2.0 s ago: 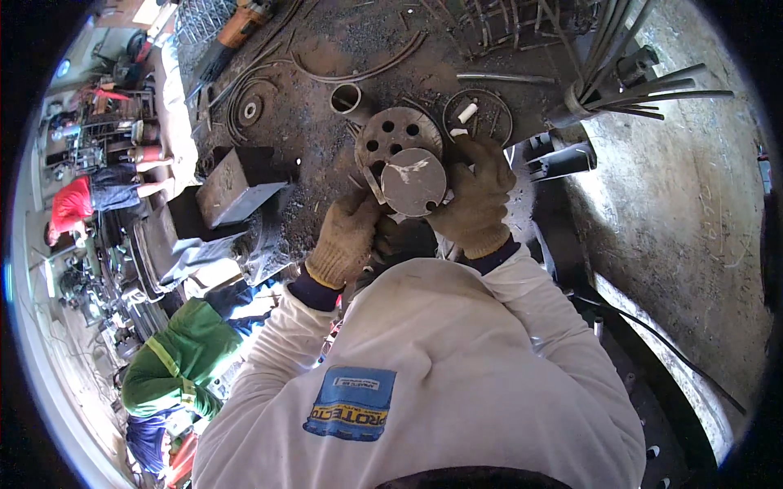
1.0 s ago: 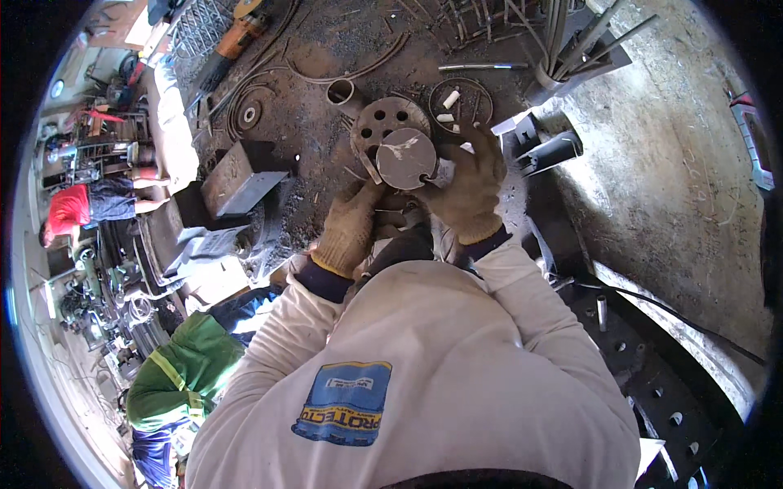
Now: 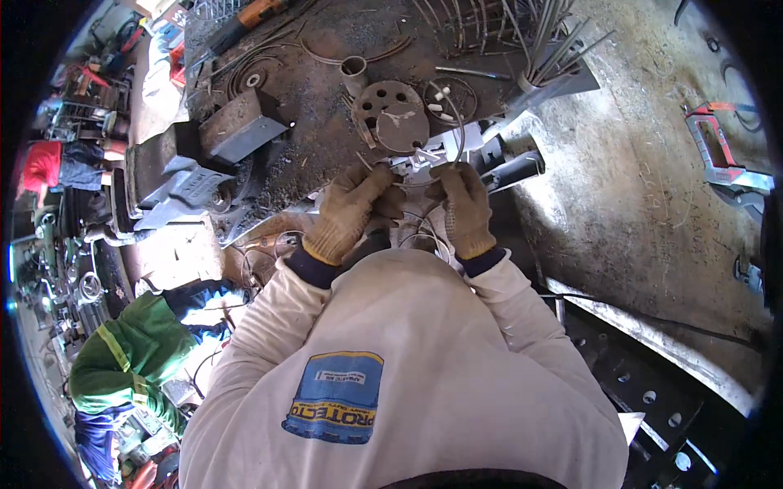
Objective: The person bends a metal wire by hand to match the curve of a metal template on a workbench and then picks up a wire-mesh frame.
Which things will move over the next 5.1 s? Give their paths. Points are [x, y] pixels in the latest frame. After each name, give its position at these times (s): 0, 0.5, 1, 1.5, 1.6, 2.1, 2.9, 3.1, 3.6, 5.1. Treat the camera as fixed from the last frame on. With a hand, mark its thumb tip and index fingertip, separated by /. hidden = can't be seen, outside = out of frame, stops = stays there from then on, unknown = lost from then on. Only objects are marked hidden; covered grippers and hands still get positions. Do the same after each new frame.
curved metal wire: [434, 180] [415, 146] [393, 187] [340, 122] [306, 97] [208, 113] [388, 144] [406, 183] [410, 184] [398, 166]
left hand: [384, 172]/[392, 174] [318, 135]/[340, 133] [304, 184]/[324, 180] [205, 150]/[237, 135] [169, 149]/[199, 136] [110, 190]/[133, 166] [230, 176]/[242, 158] [312, 170]/[332, 160] [355, 143]/[359, 144] [358, 150]/[360, 140]
right hand: [449, 168]/[436, 174] [495, 101]/[441, 103] [425, 141]/[407, 144] [417, 55]/[372, 65] [382, 45]/[346, 34] [241, 1]/[213, 16] [409, 117]/[385, 123] [428, 162]/[410, 164] [424, 175]/[408, 182] [414, 154]/[408, 152]

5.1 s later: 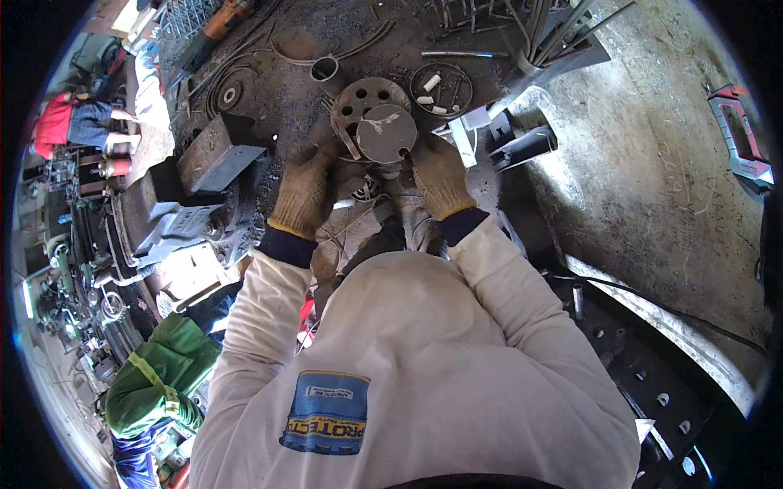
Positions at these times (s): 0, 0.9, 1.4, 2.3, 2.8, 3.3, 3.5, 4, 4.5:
left hand: [345, 158]/[349, 146] [354, 174]/[356, 155] [339, 149]/[345, 147] [290, 103]/[298, 86] [282, 91]/[299, 65] [295, 89]/[313, 65] [297, 86]/[312, 66] [307, 100]/[302, 81] [326, 122]/[317, 97]
right hand: [410, 150]/[404, 148] [412, 156]/[425, 96] [398, 161]/[418, 97] [406, 158]/[420, 98] [400, 158]/[422, 102] [399, 151]/[423, 95] [401, 152]/[425, 97] [405, 156]/[423, 101] [407, 151]/[404, 153]

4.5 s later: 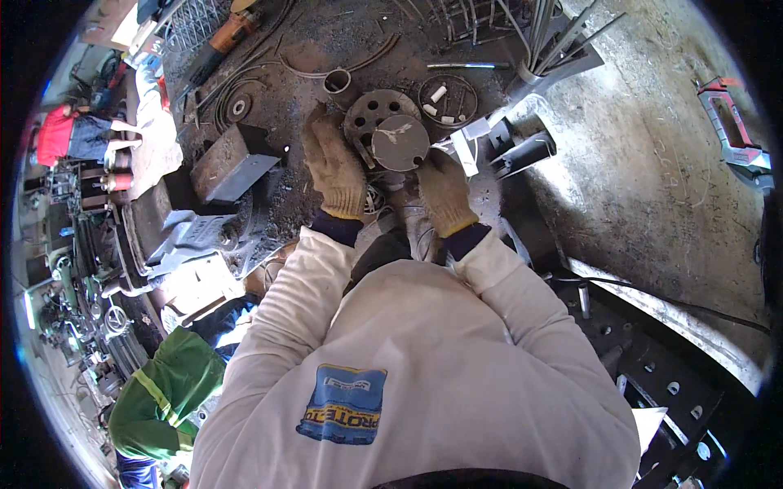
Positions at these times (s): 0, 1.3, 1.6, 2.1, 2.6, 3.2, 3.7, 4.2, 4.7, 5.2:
curved metal wire: hidden hidden [424, 166] [478, 152] [502, 95] [265, 92] [329, 211] [375, 231] [371, 217] [372, 226]
left hand: [337, 134]/[327, 109] [337, 131]/[322, 103] [338, 156]/[331, 127] [336, 180]/[333, 161] [379, 240]/[374, 199] [213, 260]/[218, 246] [219, 256]/[217, 227] [294, 200]/[299, 188] [292, 182]/[297, 183] [295, 207]/[301, 210]
right hand: [415, 160]/[412, 163] [415, 165]/[433, 118] [413, 160]/[413, 163] [458, 167]/[453, 171] [489, 146]/[467, 139] [259, 104]/[260, 105] [329, 194]/[323, 201] [385, 211]/[373, 225] [383, 191]/[373, 205] [388, 191]/[382, 207]

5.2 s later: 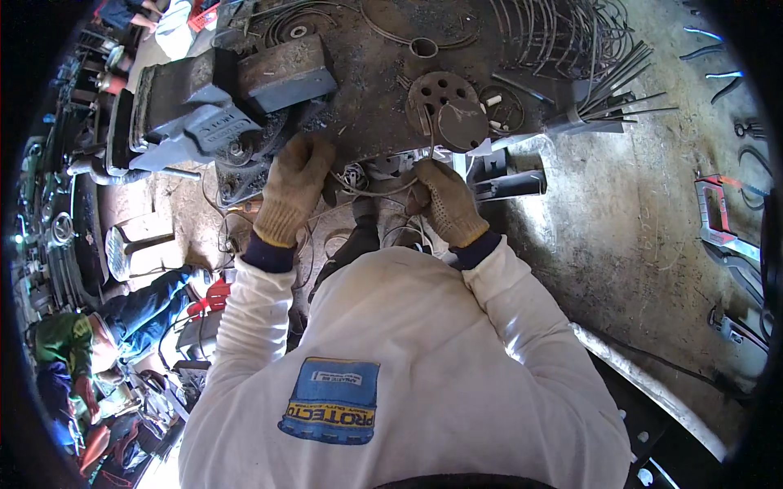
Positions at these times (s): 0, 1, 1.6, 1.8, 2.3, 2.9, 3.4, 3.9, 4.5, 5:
curved metal wire: [395, 191] [397, 130] [372, 127] [324, 73] [157, 79] hidden hidden hidden hidden hidden
left hand: [327, 145]/[328, 150] [191, 114]/[243, 59] [183, 113]/[205, 81] [109, 121]/[132, 79] [85, 176]/[110, 130] [72, 159]/[110, 109] [62, 182]/[106, 92] [91, 163]/[127, 90] [123, 158]/[169, 102] [147, 140]/[184, 84]
right hand: [422, 163]/[407, 177] [451, 100]/[418, 83] [440, 71]/[396, 62] outside outside outside outside outside outside outside

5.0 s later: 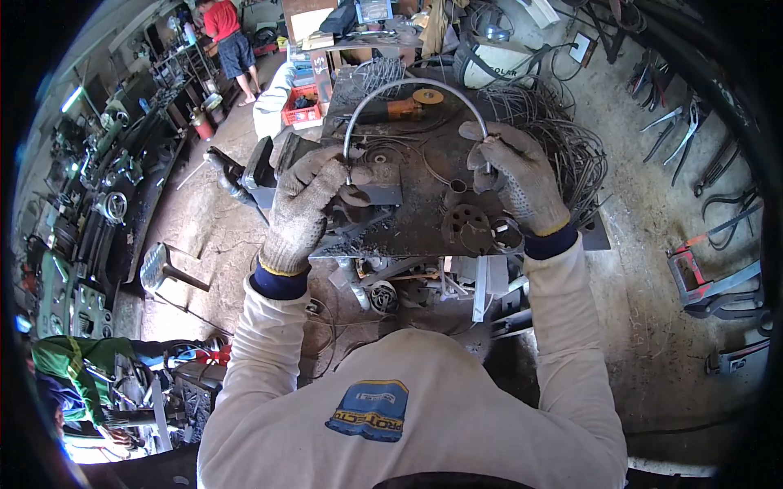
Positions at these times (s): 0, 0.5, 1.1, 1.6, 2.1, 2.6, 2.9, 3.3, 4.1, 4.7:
curved metal wire: [416, 81] [416, 9] [428, 34] [458, 231] [455, 299] [448, 281] [443, 278] [445, 273] [444, 271] [447, 262]
left hand: [336, 166]/[352, 155] [321, 112]/[341, 97] [331, 131]/[350, 122] [407, 257]/[420, 246] [422, 275]/[447, 267] [429, 255]/[430, 254] [431, 263]/[427, 266] [434, 255]/[434, 256] [435, 242]/[432, 248] [437, 256]/[443, 258]
right hand: [488, 141]/[468, 133] [506, 94]/[484, 79] [510, 115]/[485, 101] [508, 235]/[503, 227] [491, 281]/[485, 276] [485, 266]/[476, 267] [479, 268]/[472, 267] [483, 264]/[473, 262] [478, 263]/[470, 263] [472, 258]/[465, 258]

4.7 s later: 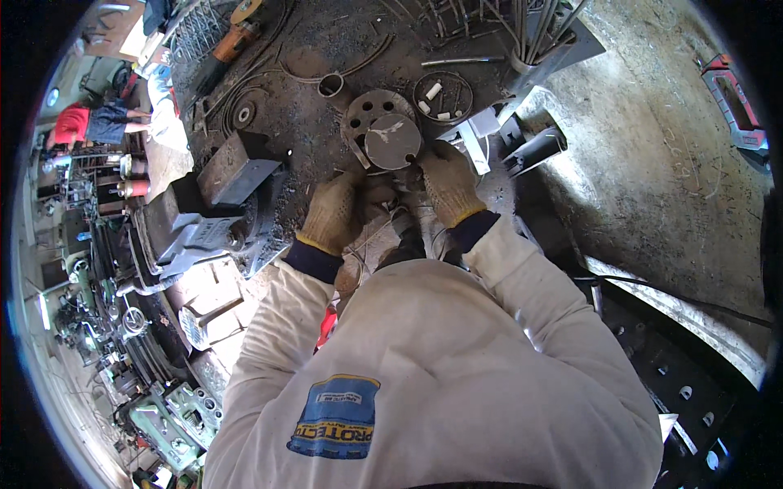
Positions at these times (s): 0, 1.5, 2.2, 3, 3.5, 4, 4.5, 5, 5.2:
curved metal wire: [389, 175] [404, 176] [412, 173] [413, 166] [467, 164] [404, 213] [382, 184] [382, 171] [382, 171]
left hand: [369, 181]/[381, 173] [363, 175]/[386, 178] [352, 177]/[364, 186] [377, 171]/[390, 179] [371, 168]/[355, 140] [351, 186]/[362, 174] [343, 168]/[348, 160] [359, 180]/[349, 153] [357, 184]/[347, 152]
right hand: [417, 150]/[411, 151] [414, 165]/[421, 106] [400, 168]/[417, 104] [419, 177]/[425, 158] [495, 149]/[481, 155] [452, 165]/[437, 174] [422, 157]/[421, 149] [413, 153]/[404, 163] [413, 152]/[403, 160]

